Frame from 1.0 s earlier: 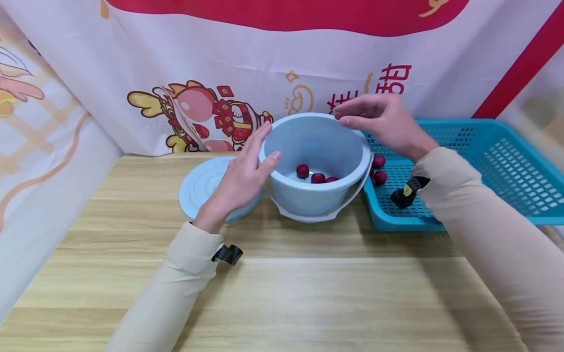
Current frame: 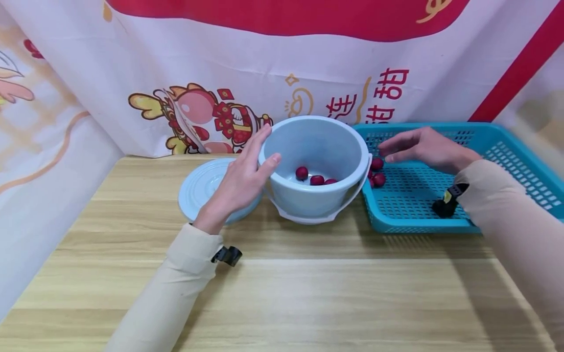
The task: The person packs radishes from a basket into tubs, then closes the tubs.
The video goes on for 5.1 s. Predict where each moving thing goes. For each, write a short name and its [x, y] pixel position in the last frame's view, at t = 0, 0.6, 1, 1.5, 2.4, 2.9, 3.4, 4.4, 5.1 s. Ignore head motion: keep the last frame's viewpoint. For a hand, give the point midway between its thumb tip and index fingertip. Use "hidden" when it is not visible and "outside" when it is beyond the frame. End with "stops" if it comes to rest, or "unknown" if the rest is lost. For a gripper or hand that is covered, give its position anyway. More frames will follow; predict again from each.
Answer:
small red radish: [379, 180] [379, 180] [377, 179] [379, 177] [377, 137] [361, 118] [338, 115] [314, 136] [314, 138]
right hand: [376, 153] [374, 171] [372, 176] [374, 175] [369, 132] [357, 114] [334, 112] [310, 136] [309, 138]

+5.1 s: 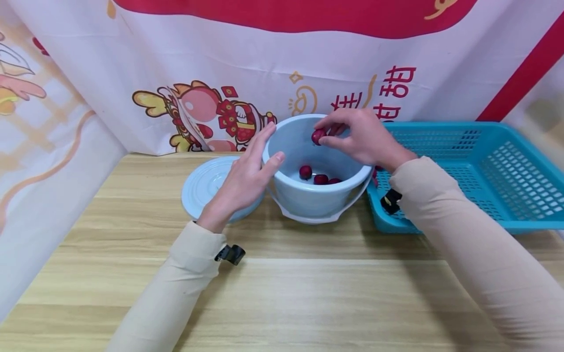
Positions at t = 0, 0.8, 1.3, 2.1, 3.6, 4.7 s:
small red radish: [318, 137] [303, 171] hidden hidden hidden hidden
small red radish: [381, 164] [381, 164] [381, 164] [381, 164] [381, 164] [376, 120]
right hand: [313, 136] [315, 137] [342, 111] [376, 148] [376, 160] [372, 114]

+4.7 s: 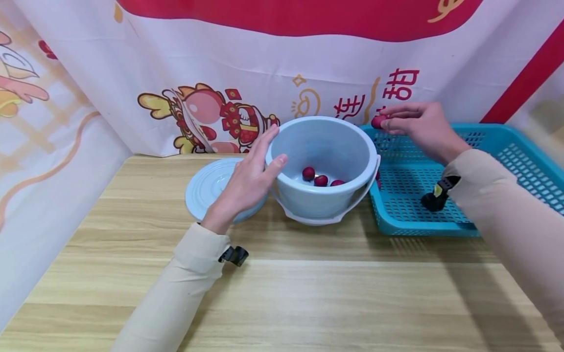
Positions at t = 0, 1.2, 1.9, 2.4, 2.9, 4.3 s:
small red radish: [379, 122] [324, 129] [322, 143] hidden hidden hidden
right hand: [375, 117] [323, 125] [319, 140] [322, 142] [323, 139] [372, 166]

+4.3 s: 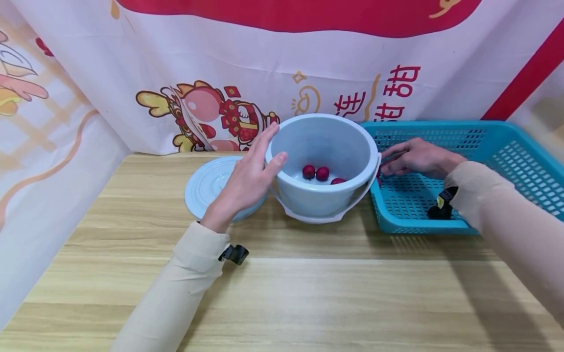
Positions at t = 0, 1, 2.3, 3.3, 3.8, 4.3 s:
small red radish: hidden [383, 171] [385, 122] [332, 123] [319, 136] [319, 143]
right hand: [373, 164] [372, 164] [382, 114] [327, 118] [314, 134] [314, 140]

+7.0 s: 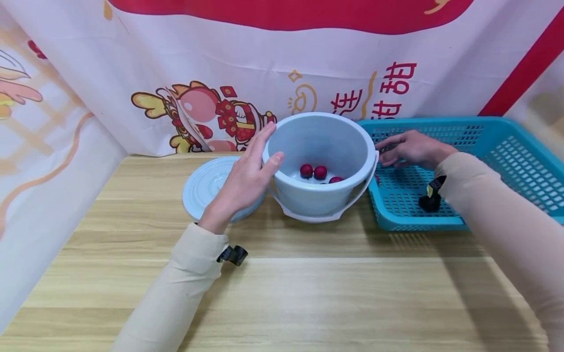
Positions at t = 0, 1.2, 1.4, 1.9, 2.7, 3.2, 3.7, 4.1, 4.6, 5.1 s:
small red radish: hidden hidden hidden [378, 134] [359, 108] [333, 115] [320, 132] [320, 138] stops
right hand: [370, 152] [369, 154] [369, 149] [373, 128] [357, 102] [331, 111] [318, 130] [317, 136] stops

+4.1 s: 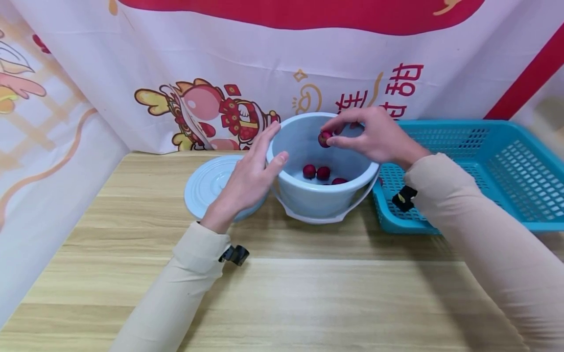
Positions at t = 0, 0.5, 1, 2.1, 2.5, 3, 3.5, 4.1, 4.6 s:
small red radish: [325, 139] [325, 141] [325, 142] [300, 179] stops
right hand: [322, 137] [321, 141] [321, 141] [359, 112] [375, 132] [373, 165] [373, 173] [372, 180] [376, 169]

